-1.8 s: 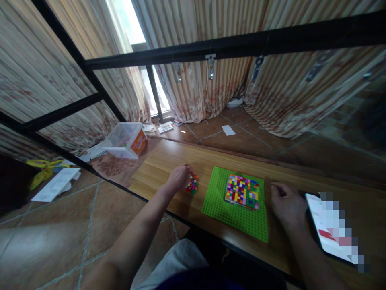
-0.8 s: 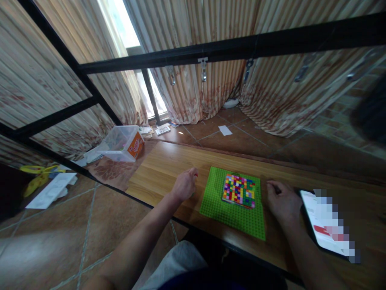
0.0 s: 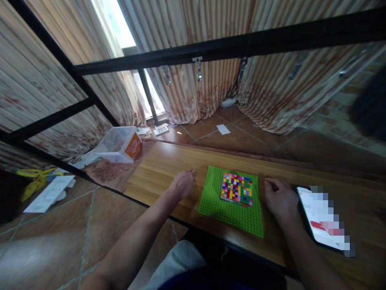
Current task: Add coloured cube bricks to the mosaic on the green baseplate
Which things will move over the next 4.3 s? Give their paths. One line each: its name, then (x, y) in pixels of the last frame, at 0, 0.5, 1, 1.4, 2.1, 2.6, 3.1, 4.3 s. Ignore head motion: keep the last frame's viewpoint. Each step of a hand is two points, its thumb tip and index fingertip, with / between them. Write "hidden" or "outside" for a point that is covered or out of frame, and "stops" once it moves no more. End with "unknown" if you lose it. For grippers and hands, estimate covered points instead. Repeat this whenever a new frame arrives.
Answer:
small red cube brick: (206, 178) (216, 181) (225, 182) (227, 180) (225, 179) hidden hidden hidden
left hand: (193, 181)/(196, 181) (213, 183)/(217, 186) (221, 183)/(226, 186) (223, 182)/(226, 188) (227, 182)/(225, 182) (210, 172)/(208, 179) (193, 184)/(196, 185) (225, 185)/(230, 182)

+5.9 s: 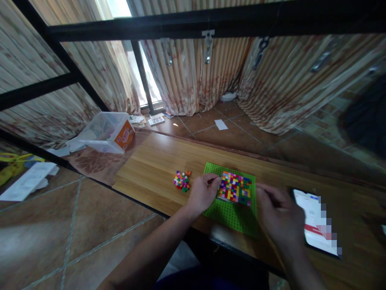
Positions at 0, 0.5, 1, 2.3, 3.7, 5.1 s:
left hand: (219, 179)/(222, 187) (221, 179)/(223, 187) (221, 182)/(221, 186) (222, 182)/(222, 185) (221, 185)/(222, 185) (160, 165)/(164, 165)
right hand: (260, 189)/(256, 185) (230, 185)/(227, 182) (229, 185)/(227, 182) (239, 189)/(237, 182) (230, 181)/(232, 176) (188, 188)/(185, 186)

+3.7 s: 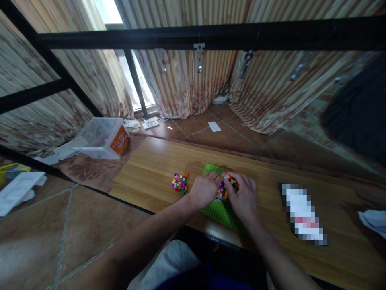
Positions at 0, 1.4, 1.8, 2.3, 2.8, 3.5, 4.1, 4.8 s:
small coloured cube brick: hidden hidden (184, 188) (209, 185) (223, 179) hidden hidden hidden
left hand: (218, 185)/(218, 185) (158, 169)/(161, 169) stops
right hand: (225, 181)/(227, 176) (186, 190)/(183, 188) (185, 188)/(184, 192) (209, 187)/(207, 186) (226, 181)/(221, 178) (230, 176)/(236, 171) (225, 174)/(234, 168) (185, 196)/(186, 192)

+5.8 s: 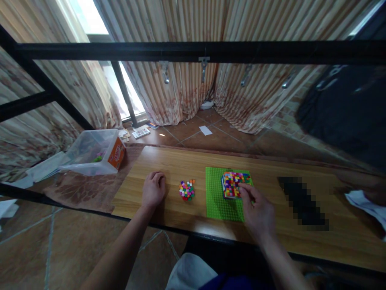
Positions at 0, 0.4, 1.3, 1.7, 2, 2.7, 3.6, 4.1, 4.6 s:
orange cube brick: (194, 181) (194, 181) (194, 181) (194, 181) (194, 181) (194, 181) (199, 190) (242, 185) (237, 181)
right hand: (242, 190)/(237, 186) (240, 182)/(238, 183) (244, 183)/(242, 181) (237, 188)/(235, 183) (237, 189)/(234, 183) (200, 186)/(193, 181) (200, 192)/(195, 189) (244, 186)/(241, 187) (239, 181)/(237, 182)

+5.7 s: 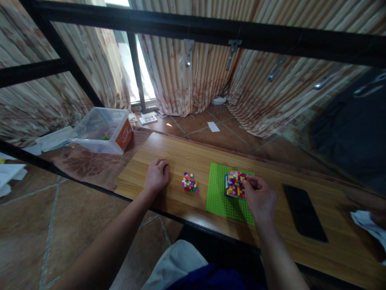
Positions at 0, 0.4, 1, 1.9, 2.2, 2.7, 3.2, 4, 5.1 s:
magenta cube brick: (198, 191) (198, 191) (198, 193) (247, 185) (245, 182) (246, 182) (246, 182) (246, 182) hidden
right hand: (244, 180)/(245, 177) (247, 180)/(248, 177) (197, 193)/(197, 192) (250, 188)/(245, 185) (248, 184)/(246, 182) (247, 184)/(245, 182) (248, 182)/(248, 182) (248, 181)/(247, 182) (200, 195)/(198, 197)

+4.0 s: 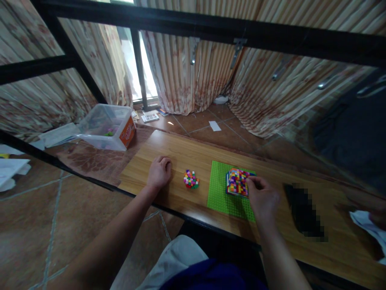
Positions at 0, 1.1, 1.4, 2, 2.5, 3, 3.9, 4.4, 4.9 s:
small coloured cube brick: hidden (200, 190) (202, 188) (254, 184) (246, 181) (250, 182) (248, 180) hidden hidden
right hand: (249, 179)/(247, 180) (202, 192)/(199, 194) (205, 191)/(200, 190) (257, 187)/(254, 184) (247, 182)/(246, 182) (253, 182)/(251, 181) (251, 181)/(249, 181) (201, 190)/(201, 189) (205, 191)/(201, 193)

